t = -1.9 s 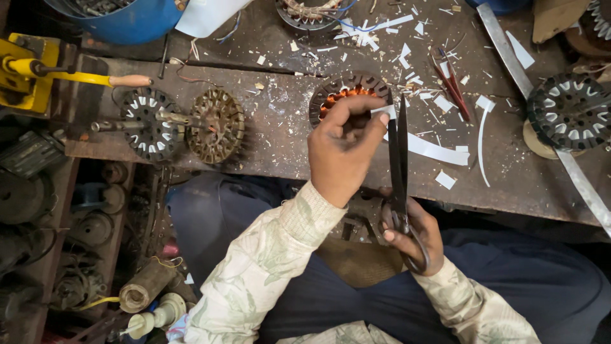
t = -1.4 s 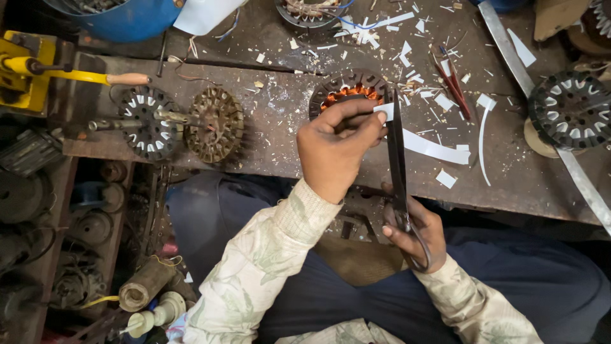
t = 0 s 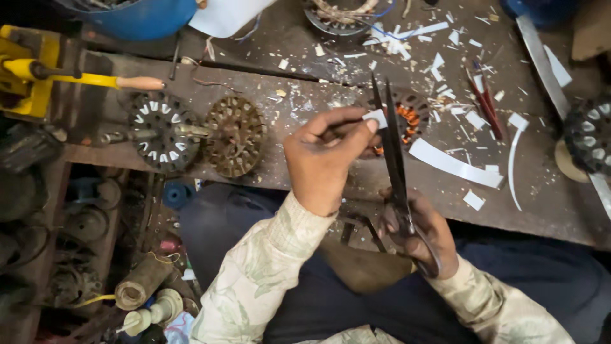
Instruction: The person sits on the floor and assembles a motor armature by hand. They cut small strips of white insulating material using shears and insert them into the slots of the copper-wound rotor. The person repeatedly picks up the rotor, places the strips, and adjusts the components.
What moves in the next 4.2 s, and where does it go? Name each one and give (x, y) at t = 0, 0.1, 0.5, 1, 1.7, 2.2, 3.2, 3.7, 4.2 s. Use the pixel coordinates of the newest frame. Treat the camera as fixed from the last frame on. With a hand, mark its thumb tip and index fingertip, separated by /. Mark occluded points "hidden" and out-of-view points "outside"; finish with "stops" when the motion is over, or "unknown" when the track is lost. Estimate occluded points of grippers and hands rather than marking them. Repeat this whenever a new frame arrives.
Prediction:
large metal shears: (398, 182) (396, 175) (394, 177) (400, 178) (396, 180) (395, 180) (462, 142) (454, 133) (452, 131)
small white insulation piece: (376, 118) (371, 118) (361, 117) (363, 118) (364, 119) (369, 117) (345, 117) (382, 137) (432, 186)
left hand: (368, 126)/(363, 111) (363, 128)/(359, 113) (355, 125)/(352, 112) (354, 125)/(352, 110) (354, 122)/(356, 102) (359, 125)/(359, 109) (345, 123)/(342, 96) (375, 142)/(373, 127) (419, 188)/(419, 179)
right hand: (415, 243)/(391, 191) (407, 246)/(384, 194) (387, 237)/(383, 193) (391, 234)/(390, 197) (390, 243)/(383, 197) (392, 242)/(384, 198) (442, 202)/(462, 164) (454, 175)/(476, 147) (432, 197)/(445, 177)

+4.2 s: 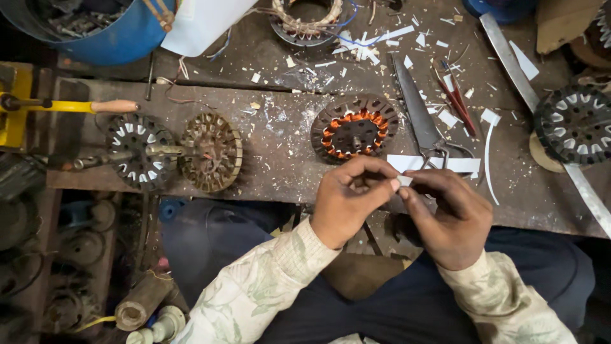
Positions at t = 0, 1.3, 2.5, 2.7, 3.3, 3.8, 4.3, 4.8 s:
copper-wound rotor: (355, 129) (355, 129) (355, 129) (355, 129) (355, 129) (355, 129) (382, 142) (383, 143)
small white insulation piece: (404, 181) (400, 184) (393, 184) (394, 184) (400, 189) (421, 167) (386, 151) (389, 159)
left hand: (392, 184)/(392, 174) (391, 190)/(392, 181) (386, 187)/(384, 172) (384, 184)/(389, 176) (393, 184)/(391, 181) (367, 132)/(350, 91) (370, 156)/(376, 130) (375, 156)/(377, 131)
right hand: (405, 191)/(415, 170) (409, 192)/(418, 182) (399, 189)/(406, 176) (394, 191)/(400, 180) (410, 195)/(417, 183) (428, 171)/(438, 164) (390, 162)/(396, 153) (400, 168)/(395, 155)

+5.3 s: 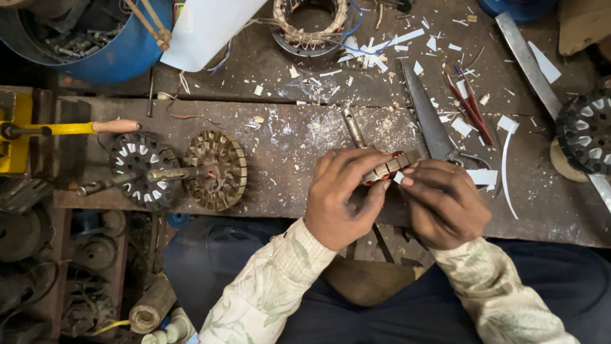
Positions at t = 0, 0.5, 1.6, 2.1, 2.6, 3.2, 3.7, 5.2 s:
copper-wound rotor: (389, 167) (386, 167) (387, 167) (391, 167) (394, 170) (386, 161) (383, 167) (375, 155)
left hand: (381, 182)/(383, 155) (380, 182)/(383, 154) (382, 181)/(383, 153) (384, 182)/(391, 152) (384, 186)/(392, 157) (389, 184)/(382, 150) (384, 184)/(382, 153) (379, 174)/(384, 140)
right hand: (408, 185)/(408, 177) (410, 187)/(409, 175) (404, 181)/(410, 171) (404, 187)/(409, 172) (405, 188)/(410, 173) (410, 176)/(422, 157) (394, 178)/(400, 150) (391, 167)/(411, 147)

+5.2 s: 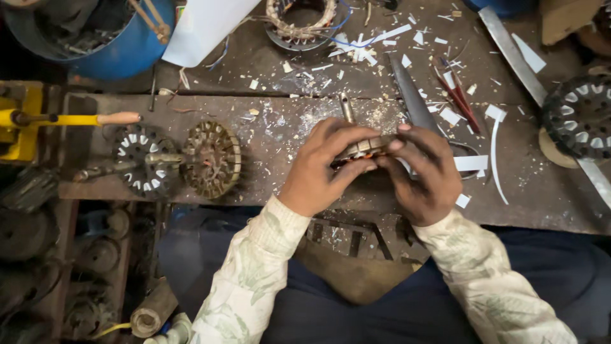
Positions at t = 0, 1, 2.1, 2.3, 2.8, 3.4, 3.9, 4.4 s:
copper-wound rotor: (366, 149) (349, 143) (368, 154) (372, 155) (373, 155) (379, 154) stops
left hand: (368, 166)/(370, 132) (355, 159)/(349, 124) (361, 172)/(376, 133) (369, 173)/(379, 134) (369, 172)/(378, 136) (376, 171)/(381, 136) (374, 172)/(379, 132) (375, 165)/(381, 137)
right hand: (380, 160)/(396, 138) (378, 155)/(390, 125) (381, 168)/(388, 154) (386, 167)/(388, 157) (386, 164)/(390, 156) (394, 164)/(395, 151) (396, 159)/(396, 157) (399, 166)/(396, 154)

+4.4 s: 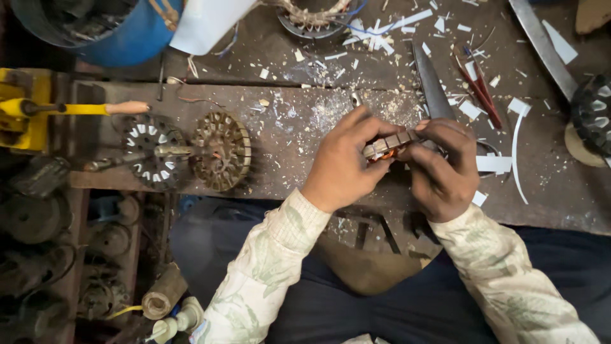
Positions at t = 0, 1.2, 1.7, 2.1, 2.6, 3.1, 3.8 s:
copper-wound rotor: (391, 145) (392, 146) (393, 146) (393, 147) (381, 143) (378, 145) (393, 132)
left hand: (388, 160)/(395, 132) (387, 163)/(395, 129) (388, 164)/(395, 129) (388, 163)/(397, 129) (389, 162)/(391, 124) (389, 160)/(389, 130) (397, 140)/(389, 113)
right hand: (412, 162)/(410, 149) (406, 164)/(407, 149) (407, 163)/(407, 148) (418, 167)/(413, 158) (438, 151)/(457, 124) (480, 164)/(484, 136) (503, 177)/(518, 165)

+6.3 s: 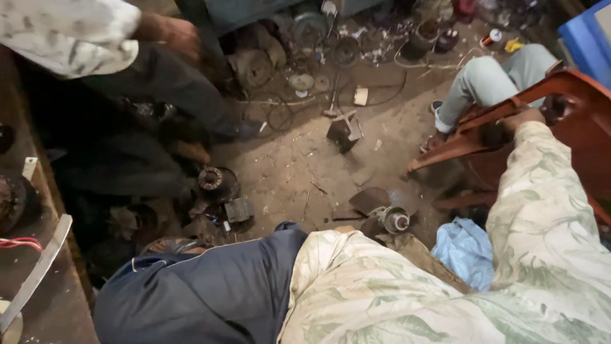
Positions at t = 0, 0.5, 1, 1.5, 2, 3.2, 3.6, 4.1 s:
right hand: (487, 114)/(518, 103) (428, 96)/(433, 77) (248, 223)/(244, 213) outside outside outside outside outside

